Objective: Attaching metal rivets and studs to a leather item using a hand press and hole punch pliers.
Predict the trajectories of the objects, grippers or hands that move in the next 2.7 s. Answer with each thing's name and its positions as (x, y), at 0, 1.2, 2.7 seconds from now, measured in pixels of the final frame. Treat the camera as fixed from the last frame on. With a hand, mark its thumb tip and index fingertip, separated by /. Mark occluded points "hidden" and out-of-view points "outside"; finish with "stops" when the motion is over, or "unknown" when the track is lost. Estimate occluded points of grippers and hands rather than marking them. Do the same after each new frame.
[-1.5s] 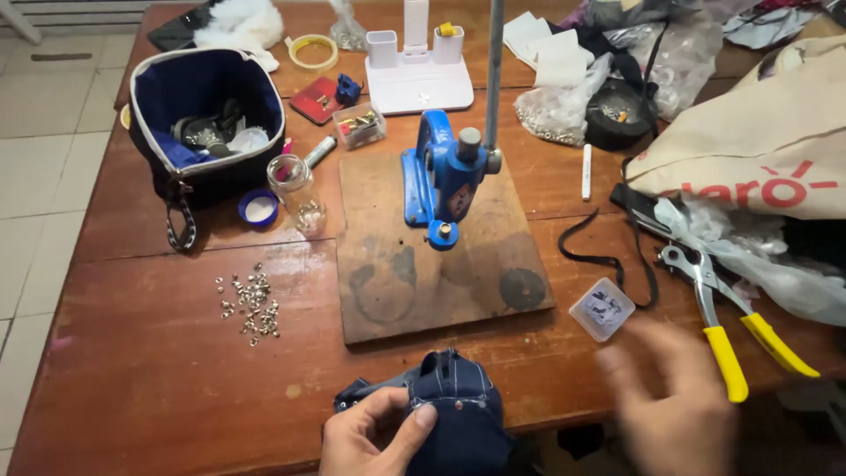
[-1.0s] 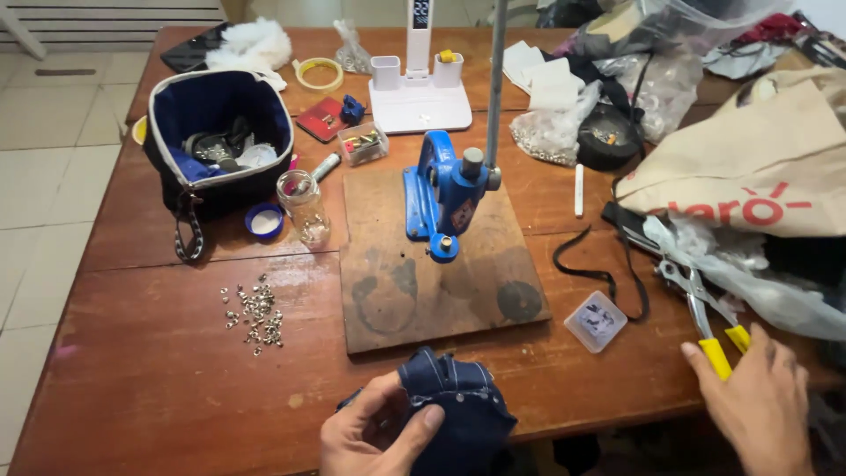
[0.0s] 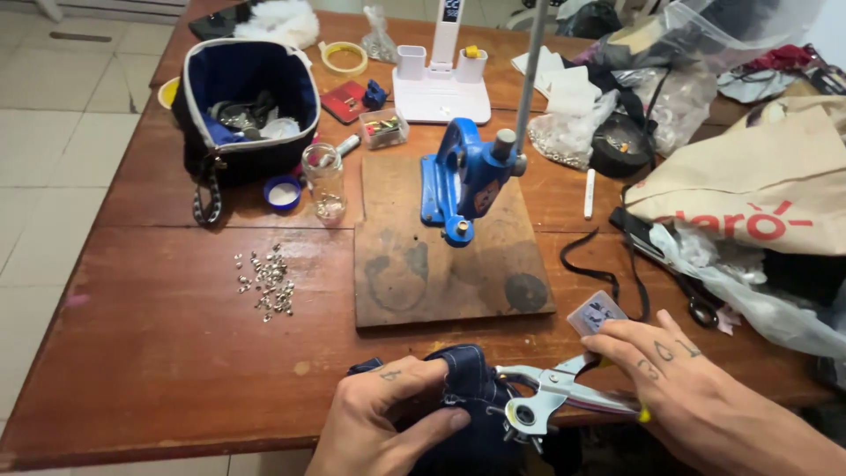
dark blue denim bag with straps: (465, 410) (477, 411) (484, 415)
yellow-handled hole punch pliers: (562, 390) (553, 427) (554, 433)
left hand: (459, 423)/(461, 369) (479, 440)/(495, 392) (479, 444)/(495, 393)
right hand: (733, 340)/(714, 264) (594, 413)/(582, 369) (599, 426)/(580, 380)

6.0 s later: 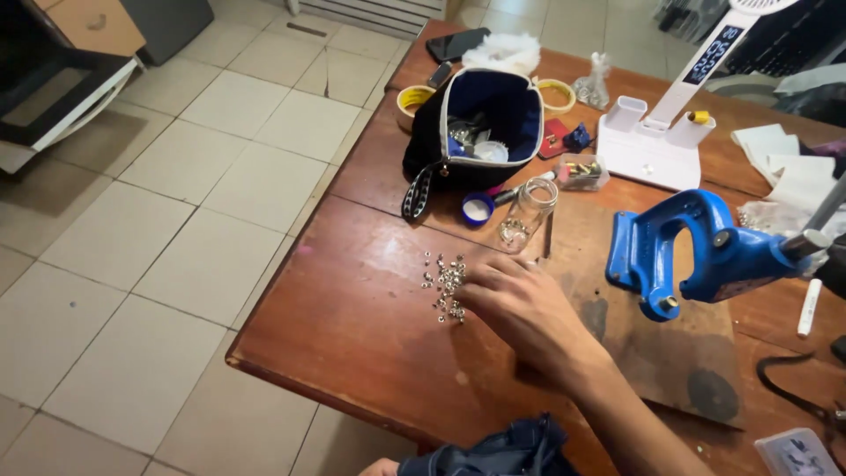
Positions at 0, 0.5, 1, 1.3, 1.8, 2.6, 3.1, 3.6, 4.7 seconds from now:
dark blue denim bag with straps: hidden hidden (495, 471) (537, 471) (545, 469) outside outside outside outside
small metal rivet post: hidden hidden (534, 468) hidden hidden hidden hidden hidden outside
right hand: (484, 318)/(462, 298) (452, 287)/(445, 279) (541, 471)/(543, 468) outside outside outside outside outside outside

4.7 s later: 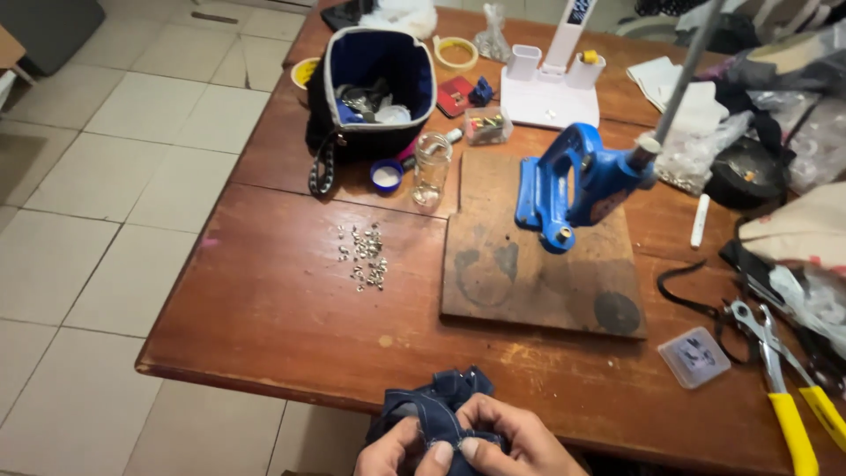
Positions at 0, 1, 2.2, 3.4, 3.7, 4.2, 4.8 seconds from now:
dark blue denim bag with straps: (439, 415) (426, 386) (418, 392) (439, 395) (462, 397) (466, 405) (559, 381)
small metal rivet post: (459, 446) (417, 371) (403, 369) hidden hidden hidden hidden
small metal rivet cap: hidden hidden hidden (447, 390) (479, 397) hidden hidden
left hand: (442, 443)/(452, 421) (394, 380)/(393, 357) (382, 375)/(383, 354) (442, 400)/(447, 379) (468, 407)/(468, 378) (477, 420)/(477, 391) (562, 331)/(568, 329)
right hand: (467, 446)/(462, 435) (362, 258)/(356, 246) (347, 262)/(342, 252) (461, 402)/(458, 382) (487, 405)/(489, 387) (505, 418)/(513, 401) (595, 337)/(579, 327)

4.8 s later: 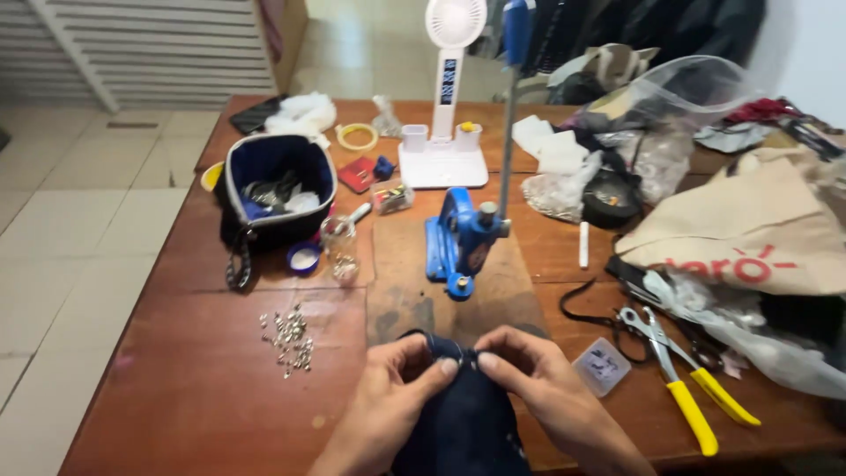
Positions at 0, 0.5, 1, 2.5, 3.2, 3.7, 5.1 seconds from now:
dark blue denim bag with straps: (460, 416) (465, 365) (464, 358) (470, 351) (469, 343) (473, 354) (459, 452)
metal hand press lever with blue grip: (512, 99) (512, 99) (512, 99) (539, 180) (546, 307) (523, 292) (492, 164)
left hand: (452, 370)/(458, 366) (457, 291)/(454, 301) (456, 284)/(445, 294) (454, 291)/(451, 279) (450, 288)/(449, 278) (456, 285)/(453, 274) outside
right hand: (482, 367)/(472, 362) (479, 291)/(477, 295) (475, 287)/(475, 286) (619, 87)/(598, 129) (560, 351)/(568, 365) (571, 283)/(572, 304) (528, 475)/(498, 413)

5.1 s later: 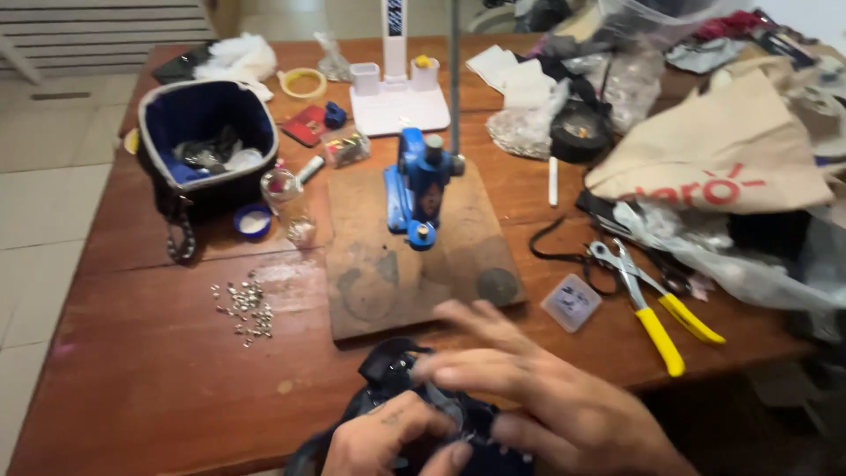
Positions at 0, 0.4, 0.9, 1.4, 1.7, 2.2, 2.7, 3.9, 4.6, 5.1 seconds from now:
dark blue denim bag with straps: (423, 403) (459, 408) (438, 389) (457, 402) (455, 411) (452, 403) (456, 416) (444, 404) (419, 408) (434, 405)
yellow-handled hole punch pliers: (641, 294) (641, 294) (641, 294) (641, 294) (641, 294) (641, 294) (641, 294) (671, 282) (496, 367) hidden
left hand: (456, 445)/(446, 429) (439, 434)/(439, 418) (451, 409)/(447, 395) (457, 400)/(451, 389) (442, 399)/(439, 388) (452, 407)/(450, 393) (456, 422)/(454, 410) (428, 389)/(428, 374) (427, 407)/(422, 397) (431, 410)/(424, 404)
right hand: (485, 428)/(452, 367) (502, 399)/(495, 370) (464, 399)/(470, 381) (497, 371)/(496, 370) (612, 323)/(603, 333) (478, 405)/(479, 384) (488, 426)/(495, 411) (679, 332)/(711, 303) (688, 225)/(648, 163) unknown

